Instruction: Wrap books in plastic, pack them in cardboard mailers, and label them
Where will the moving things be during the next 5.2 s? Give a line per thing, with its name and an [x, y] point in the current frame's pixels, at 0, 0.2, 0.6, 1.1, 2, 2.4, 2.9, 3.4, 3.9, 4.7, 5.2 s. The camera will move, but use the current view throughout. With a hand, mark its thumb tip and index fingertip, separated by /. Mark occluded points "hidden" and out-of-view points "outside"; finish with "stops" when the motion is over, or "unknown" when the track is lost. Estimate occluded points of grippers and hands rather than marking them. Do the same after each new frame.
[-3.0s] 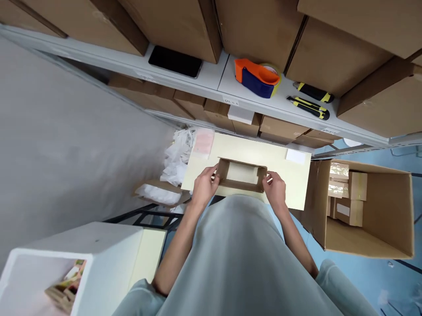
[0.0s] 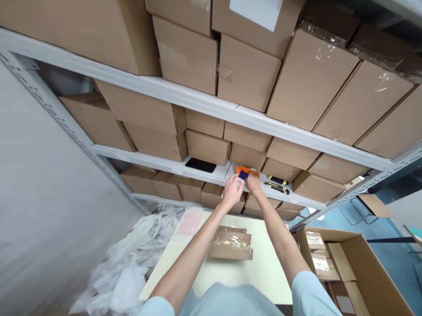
orange and blue tape dispenser: [246, 173] [243, 179] [237, 219] [231, 230] [235, 247] [241, 245] [233, 238] [234, 239] [238, 242] [279, 245] [273, 247]
left hand: [241, 181]/[242, 182] [234, 197]/[236, 199] [227, 232]/[226, 231] [217, 228]/[217, 219] [228, 227]/[227, 231] [211, 240]/[212, 243] [210, 238]/[211, 245] [216, 244]/[212, 242] [220, 240]/[218, 241] [224, 242]/[223, 240] [223, 242]/[221, 241]
right hand: [247, 178]/[249, 174] [245, 186]/[247, 183] [234, 227]/[234, 224] [225, 238]/[226, 233] [235, 257]/[237, 257] [241, 248]/[246, 251] [230, 238]/[238, 242] [229, 240]/[236, 242] [233, 245]/[238, 245] [281, 244]/[285, 249] [277, 248]/[278, 244]

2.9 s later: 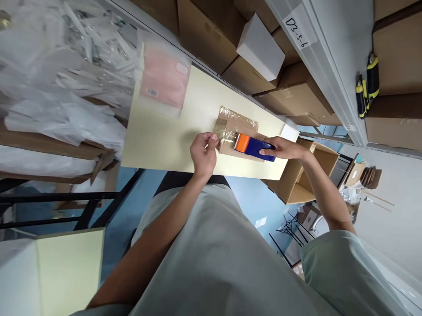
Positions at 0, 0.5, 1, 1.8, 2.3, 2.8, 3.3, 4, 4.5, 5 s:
small cardboard box: [239, 131] [239, 131] [239, 131] [239, 131] [239, 131] [239, 131] [239, 131] [239, 131] [232, 136] [230, 136]
orange and blue tape dispenser: [255, 147] [253, 148] [256, 150] [294, 163] [280, 155] [278, 159] [305, 109] [353, 6] stops
left hand: [215, 132]/[214, 137] [219, 135]/[211, 129] [229, 137]/[226, 137] [233, 138]/[231, 135] [231, 137]/[228, 135] [228, 137]/[223, 136] [312, 121]/[315, 109] [255, 106]/[253, 84] [237, 144]/[218, 128] unknown
right hand: [259, 155]/[262, 156] [255, 155]/[257, 154] [258, 161]/[260, 158] [302, 169]/[297, 169] [286, 161]/[285, 156] [279, 165]/[277, 161] [313, 129]/[310, 119] [336, 84]/[356, 56] [251, 148]/[262, 143] [262, 150]/[259, 143]

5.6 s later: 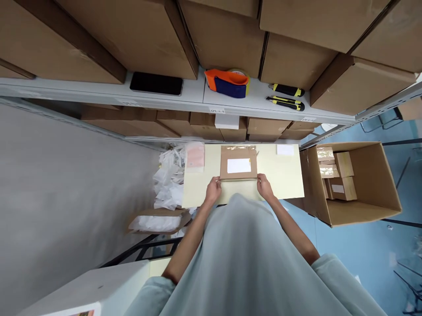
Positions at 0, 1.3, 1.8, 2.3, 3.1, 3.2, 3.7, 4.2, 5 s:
small cardboard box: [238, 163] [240, 166] [237, 170] [238, 168] [238, 169] [239, 168] [231, 172] stops
pink book in plastic sleeve: [194, 156] [194, 156] [194, 156] [194, 156] [194, 156] [194, 156] [194, 156] [194, 157] [238, 166]
left hand: [218, 182]/[220, 179] [231, 171]/[238, 169] [231, 178]/[223, 161] [237, 177]/[225, 154] [234, 183]/[226, 156] [233, 184]/[226, 157] [181, 163]/[181, 161] [181, 161]/[183, 161] [223, 162]/[226, 164]
right hand: [259, 180]/[255, 177] [243, 171]/[239, 168] [251, 172]/[257, 161] [242, 178]/[250, 156] [246, 178]/[250, 158] [247, 178]/[251, 157] [182, 171]/[189, 161] [196, 161]/[199, 158] [234, 180]/[232, 175]

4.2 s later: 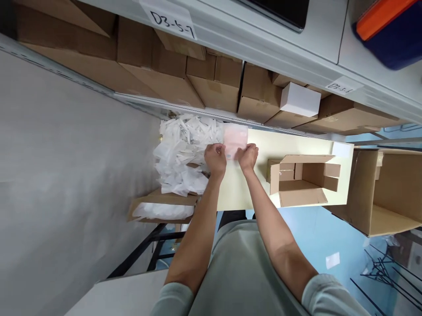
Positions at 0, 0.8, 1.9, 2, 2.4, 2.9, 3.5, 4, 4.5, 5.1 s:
small cardboard box: [302, 180] [302, 180] [305, 176] [304, 175] [306, 164] [303, 165] [301, 169] [293, 180] [295, 168] [302, 170]
pink book in plastic sleeve: [235, 143] [312, 171] [297, 163] [297, 163] [297, 163] [297, 163] [297, 163] hidden hidden hidden
left hand: [222, 147]/[224, 147] [315, 171]/[312, 171] [299, 190]/[291, 176] [306, 199]/[299, 180] [300, 178]/[287, 156] [307, 184]/[298, 170] [306, 183]/[299, 173] [282, 180]/[282, 176] [280, 168]/[277, 165] [289, 164]/[290, 152]
right hand: [242, 150]/[244, 146] [311, 191]/[308, 183] [327, 187]/[323, 174] [319, 197]/[318, 180] [325, 175]/[327, 164] [334, 165]/[324, 161] [325, 174]/[317, 170] [322, 187]/[319, 180] [328, 173]/[323, 173] [339, 160]/[342, 160]

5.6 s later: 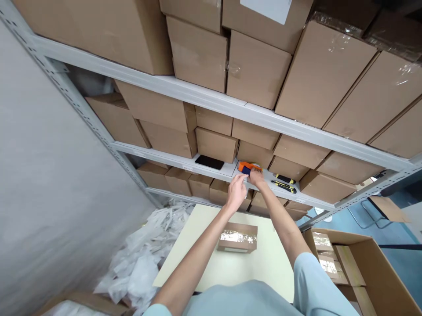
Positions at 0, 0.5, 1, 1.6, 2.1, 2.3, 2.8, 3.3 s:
orange and blue tape dispenser: [249, 169] [242, 205] [239, 226] [240, 234] [250, 234] [247, 235] [252, 236] [246, 233]
left hand: [241, 184]/[249, 175] [231, 221]/[231, 217] [225, 236]/[226, 230] [237, 222]/[240, 217] [239, 225]/[246, 227] [234, 227]/[241, 227] [220, 229]/[218, 231] [217, 232]/[217, 235]
right hand: [250, 174]/[251, 169] [236, 212]/[237, 209] [227, 233]/[226, 230] [239, 248]/[239, 246] [251, 246]/[248, 244] [250, 247]/[250, 250] [251, 238]/[257, 238] [242, 233]/[247, 236]

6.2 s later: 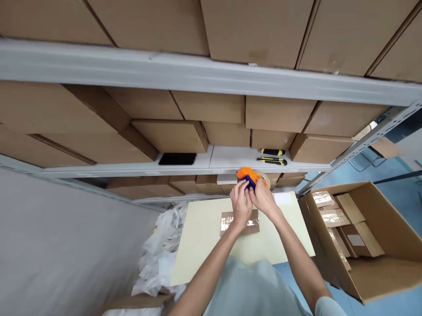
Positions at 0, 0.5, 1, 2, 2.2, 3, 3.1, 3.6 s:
small cardboard box: [240, 223] [240, 223] [243, 222] [244, 219] [237, 214] [238, 226] [239, 228] [232, 234]
orange and blue tape dispenser: [251, 179] [231, 157] stops
left hand: [247, 191]/[249, 183] [232, 180]/[230, 165] [217, 230]/[215, 225] [224, 227]/[224, 224] [215, 236]/[218, 230] [214, 237]/[214, 225] [217, 233]/[219, 223] [226, 217]/[223, 210]
right hand: [251, 188]/[253, 182] [235, 160]/[233, 153] [255, 221]/[260, 212] [257, 218]/[260, 213] [253, 227]/[254, 222] [247, 232]/[258, 218] [249, 228]/[260, 216] [261, 216]/[261, 213]

